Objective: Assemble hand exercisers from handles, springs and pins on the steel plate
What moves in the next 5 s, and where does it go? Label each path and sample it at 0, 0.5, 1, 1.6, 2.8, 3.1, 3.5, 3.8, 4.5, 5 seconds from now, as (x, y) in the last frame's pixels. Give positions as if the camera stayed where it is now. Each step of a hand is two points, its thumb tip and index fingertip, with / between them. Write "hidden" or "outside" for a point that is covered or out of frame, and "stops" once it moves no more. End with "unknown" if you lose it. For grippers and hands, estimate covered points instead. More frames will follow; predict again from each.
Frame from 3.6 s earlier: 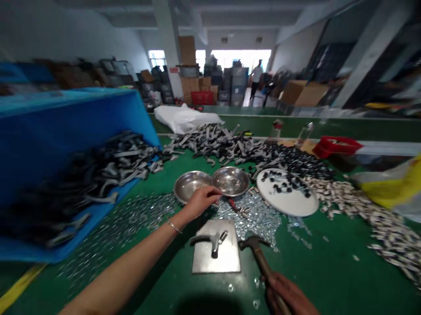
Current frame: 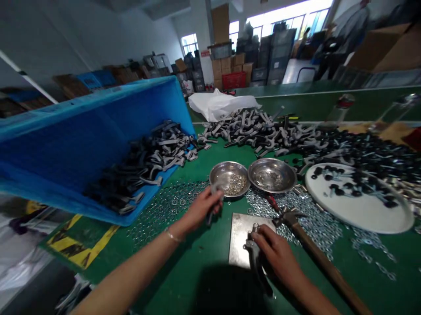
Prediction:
claw hammer with wooden handle: (314, 252) (314, 252) (314, 252) (314, 252) (314, 252) (314, 252) (314, 252) (310, 241) (306, 257) (336, 266)
grey and black gripper handle with spring: (256, 262) (255, 314) (257, 313) (253, 270) (253, 259) (253, 261) (253, 261) (253, 262) (261, 258) (247, 253)
grey and black hooked gripper handle: (214, 200) (233, 281) (241, 274) (242, 253) (244, 240) (244, 242) (247, 241) (248, 240) (241, 245) (259, 258)
left hand: (223, 190)/(225, 191) (242, 264)/(248, 268) (250, 289)/(246, 269) (265, 272)/(253, 242) unknown
right hand: (251, 234)/(253, 244) (253, 271)/(256, 273) (261, 297)/(256, 294) (269, 233)/(266, 230) (275, 216)/(275, 220) (272, 230)/(273, 236) (270, 235)/(269, 237) (302, 243)/(309, 243) (297, 271)/(287, 257) (318, 244)/(315, 244)

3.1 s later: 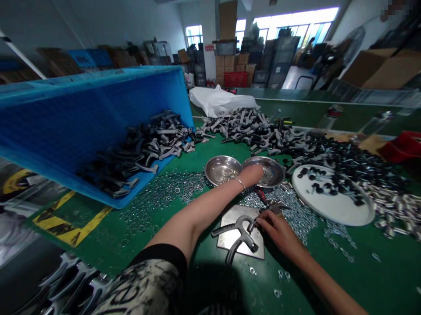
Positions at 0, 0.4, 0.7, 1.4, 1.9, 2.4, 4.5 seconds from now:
claw hammer with wooden handle: (279, 208) (279, 208) (288, 233) (285, 248) (310, 254) hidden hidden
grey and black gripper handle with spring: (239, 242) (239, 242) (239, 243) (247, 240) (234, 235) stops
grey and black hooked gripper handle: (232, 227) (235, 225) (236, 225) (230, 229) (245, 239) stops
red-handled pointed tool: (262, 196) (262, 196) (262, 196) (262, 196) (262, 196) (271, 189) hidden
right hand: (258, 217)/(258, 223) (256, 222)/(255, 224) (282, 230)/(289, 231) (276, 248)/(268, 239) (295, 230)/(293, 231) (267, 196)/(270, 194) unknown

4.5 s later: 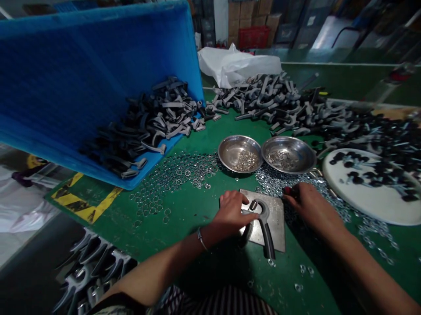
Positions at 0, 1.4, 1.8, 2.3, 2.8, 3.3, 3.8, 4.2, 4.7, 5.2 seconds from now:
red-handled pointed tool: hidden (273, 209) (282, 206) (283, 215) (290, 228) (285, 208) (261, 197) (256, 210) (303, 186) hidden
left hand: (256, 216)/(247, 206) (255, 229)/(248, 211) (254, 229)/(248, 211) (254, 228)/(248, 211) (254, 228)/(248, 212) (254, 228)/(247, 212) (253, 224)/(247, 210) (254, 223)/(248, 208) (248, 200)/(247, 190) unknown

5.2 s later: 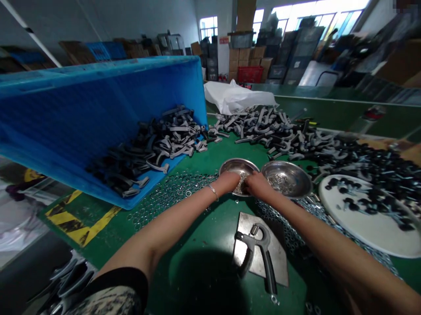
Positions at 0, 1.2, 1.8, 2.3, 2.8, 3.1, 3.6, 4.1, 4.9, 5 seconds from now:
claw hammer with wooden handle: (333, 289) (333, 289) (333, 289) (333, 289) (333, 289) (340, 291) (355, 300) (306, 293) (338, 302) (338, 303)
grey and black hooked gripper handle: (266, 258) (267, 260) (268, 264) (264, 267) (264, 267) (264, 267) (264, 267) (264, 267) (267, 265) (267, 265)
right hand: (242, 187)/(245, 184) (287, 239)/(286, 241) (266, 249)/(262, 249) (269, 259)/(257, 245) (278, 267)/(257, 247) (341, 307)/(348, 305) outside/(314, 299) (310, 301)/outside (330, 303)/(310, 305) (328, 302)/(308, 303)

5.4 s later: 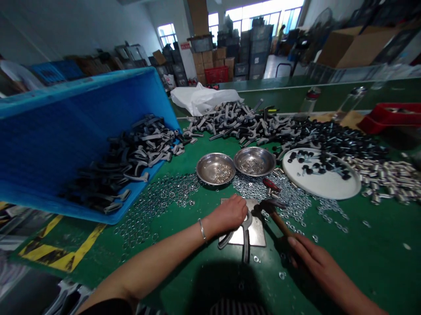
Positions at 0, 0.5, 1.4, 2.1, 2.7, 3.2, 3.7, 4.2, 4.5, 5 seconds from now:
claw hammer with wooden handle: (287, 233) (292, 214) (276, 241) (330, 249) stops
grey and black gripper handle with spring: (230, 234) (231, 228) (225, 231) (169, 235) stops
grey and black hooked gripper handle: (246, 235) (245, 232) (239, 235) (181, 233) stops
steel coil spring: hidden hidden hidden hidden (272, 198) (268, 205) (264, 212) (258, 222) (247, 224) (233, 223)
adjusting screw with black knob: hidden hidden hidden hidden hidden hidden hidden (256, 232) (245, 234) (225, 237)
left hand: (245, 212)/(243, 213) (231, 215)/(235, 209) (221, 222)/(217, 220) (259, 264)/(257, 264) (254, 260)/(254, 257) (247, 258)/(249, 255) (248, 257)/(249, 254) (254, 225)/(253, 222) (245, 229)/(245, 225) (226, 237)/(231, 230)
right hand: (287, 240)/(286, 251) (296, 229)/(295, 243) (285, 245)/(289, 262) (272, 198)/(270, 197) (279, 189)/(275, 188) (303, 190)/(295, 188) (313, 197)/(305, 197) (260, 214)/(261, 219) (249, 216)/(252, 224) unknown

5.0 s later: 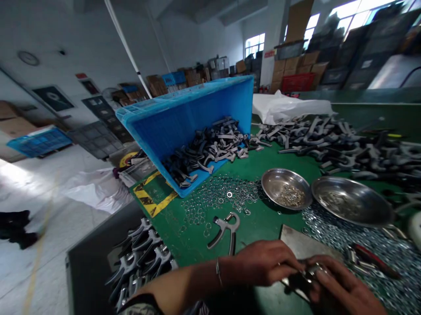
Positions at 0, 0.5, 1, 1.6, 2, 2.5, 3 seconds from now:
steel coil spring: (315, 270) (310, 267) (329, 286) (319, 299) (257, 253) (233, 216) (284, 243)
adjusting screw with black knob: (298, 280) (293, 267) (307, 287) hidden hidden hidden hidden
grey and black gripper handle: hidden hidden (287, 268) outside (258, 277) (235, 232) (288, 267)
left hand: (303, 282)/(307, 276) (211, 169)/(218, 166) (290, 278)/(294, 263) outside (264, 264)/(263, 269) (241, 218)/(247, 222) (292, 251)/(294, 254)

